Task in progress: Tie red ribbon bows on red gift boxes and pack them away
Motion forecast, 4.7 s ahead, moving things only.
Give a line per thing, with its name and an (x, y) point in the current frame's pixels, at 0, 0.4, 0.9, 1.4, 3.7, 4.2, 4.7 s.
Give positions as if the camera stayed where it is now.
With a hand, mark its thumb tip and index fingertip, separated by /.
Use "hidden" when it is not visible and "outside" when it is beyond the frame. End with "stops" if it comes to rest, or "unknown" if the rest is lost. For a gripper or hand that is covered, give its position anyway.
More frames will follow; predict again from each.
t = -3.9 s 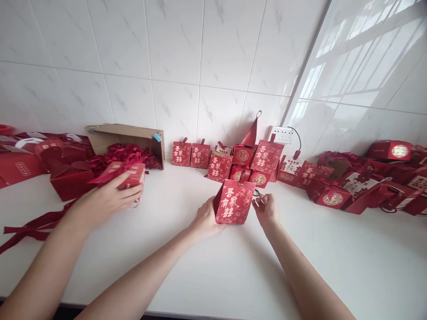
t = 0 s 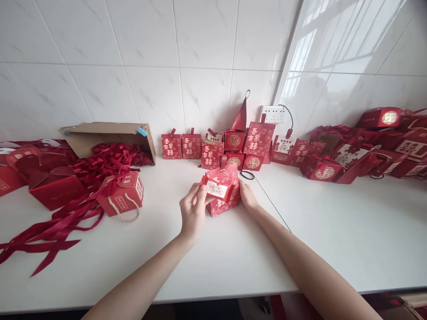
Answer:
small red and white card: (216, 189) (212, 185) (209, 186) (208, 187) (71, 271) (75, 258) hidden
left hand: (206, 186)/(212, 191) (204, 184)/(209, 188) (203, 187)/(204, 188) (202, 189)/(203, 190) (70, 283)/(58, 278) (76, 270)/(74, 257) (105, 243)/(106, 239)

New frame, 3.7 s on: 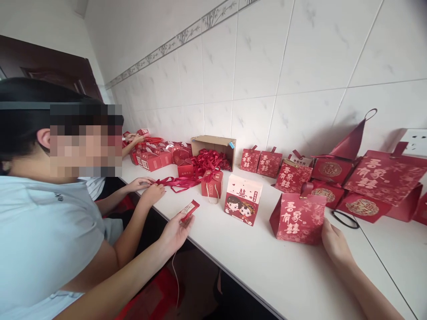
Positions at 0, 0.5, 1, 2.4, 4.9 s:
red floral gift box with ribbon loop: hidden (299, 218) hidden (293, 208) (284, 209)
white and red cartoon couple gift box: (242, 199) (242, 199) (242, 199) (242, 199) (208, 164)
left hand: (187, 215)/(185, 210) (189, 211)/(189, 204) (202, 205)/(203, 203) (284, 212)/(289, 198) (208, 165)/(203, 166)

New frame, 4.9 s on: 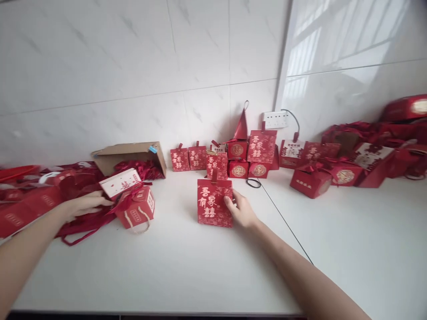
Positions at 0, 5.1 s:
red floral gift box with ribbon loop: (215, 203) (224, 218)
left hand: (123, 189)/(116, 191) (220, 200)/(219, 200)

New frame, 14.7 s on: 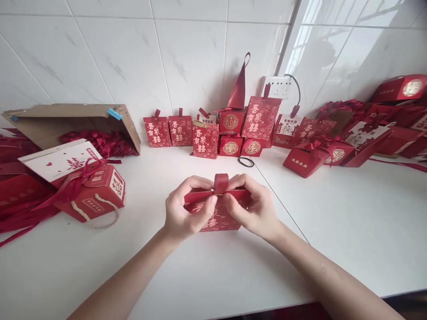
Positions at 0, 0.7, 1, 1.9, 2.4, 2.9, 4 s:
red floral gift box with ribbon loop: (215, 209) (218, 213) (218, 211) (233, 186) (232, 160) (234, 173) (238, 186)
left hand: (213, 195)/(211, 191) (213, 188)/(212, 190) (210, 191)/(208, 181) (219, 212)/(220, 189) (211, 192)/(195, 170) (218, 200)/(200, 173) (225, 222)/(213, 187)
right hand: (224, 194)/(228, 197) (226, 188)/(229, 190) (229, 191)/(233, 172) (260, 172)/(251, 161) (260, 160)/(249, 157) (258, 158)/(248, 162) (276, 172)/(264, 179)

